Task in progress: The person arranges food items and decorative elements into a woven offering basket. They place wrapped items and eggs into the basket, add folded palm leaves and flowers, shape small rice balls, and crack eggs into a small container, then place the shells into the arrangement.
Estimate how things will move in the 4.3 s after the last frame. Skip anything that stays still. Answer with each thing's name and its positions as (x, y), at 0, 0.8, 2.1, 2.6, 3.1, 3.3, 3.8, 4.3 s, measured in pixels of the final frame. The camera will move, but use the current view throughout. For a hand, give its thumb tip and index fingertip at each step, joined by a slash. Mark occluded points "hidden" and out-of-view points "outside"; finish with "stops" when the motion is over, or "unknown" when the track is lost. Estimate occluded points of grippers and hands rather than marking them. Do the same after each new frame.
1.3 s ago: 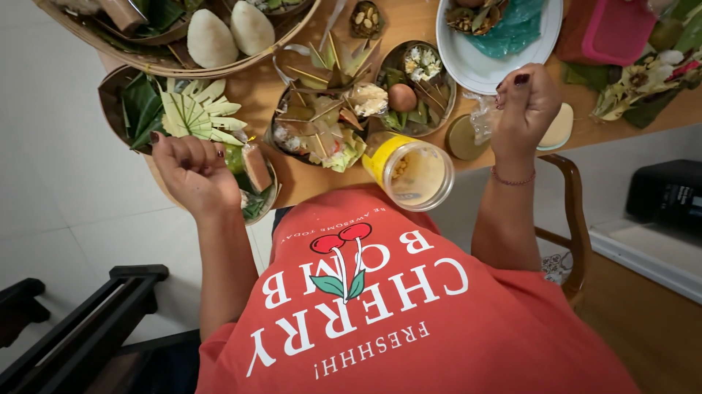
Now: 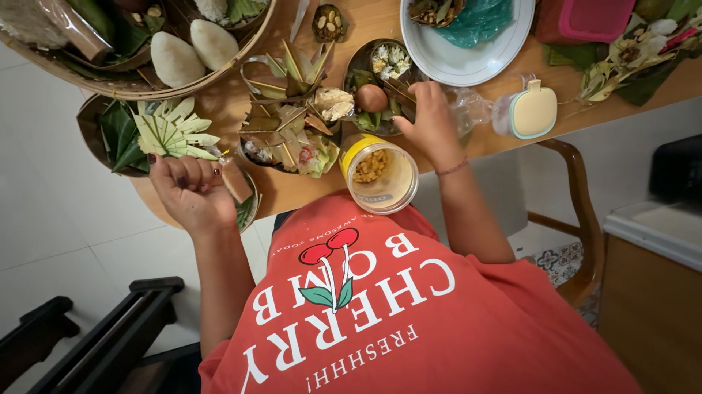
left hand: (150, 161)/(179, 187) (159, 158)/(187, 185) (173, 152)/(197, 181) (183, 152)/(200, 183) (181, 156)/(199, 188) (181, 155)/(199, 189) (178, 158)/(201, 187) (179, 155)/(203, 183)
right hand: (399, 121)/(412, 92) (398, 121)/(410, 94) (397, 115)/(406, 91) (381, 110)/(377, 77) (378, 115)/(371, 83) (380, 114)/(373, 82) (384, 115)/(369, 86) (382, 114)/(366, 88)

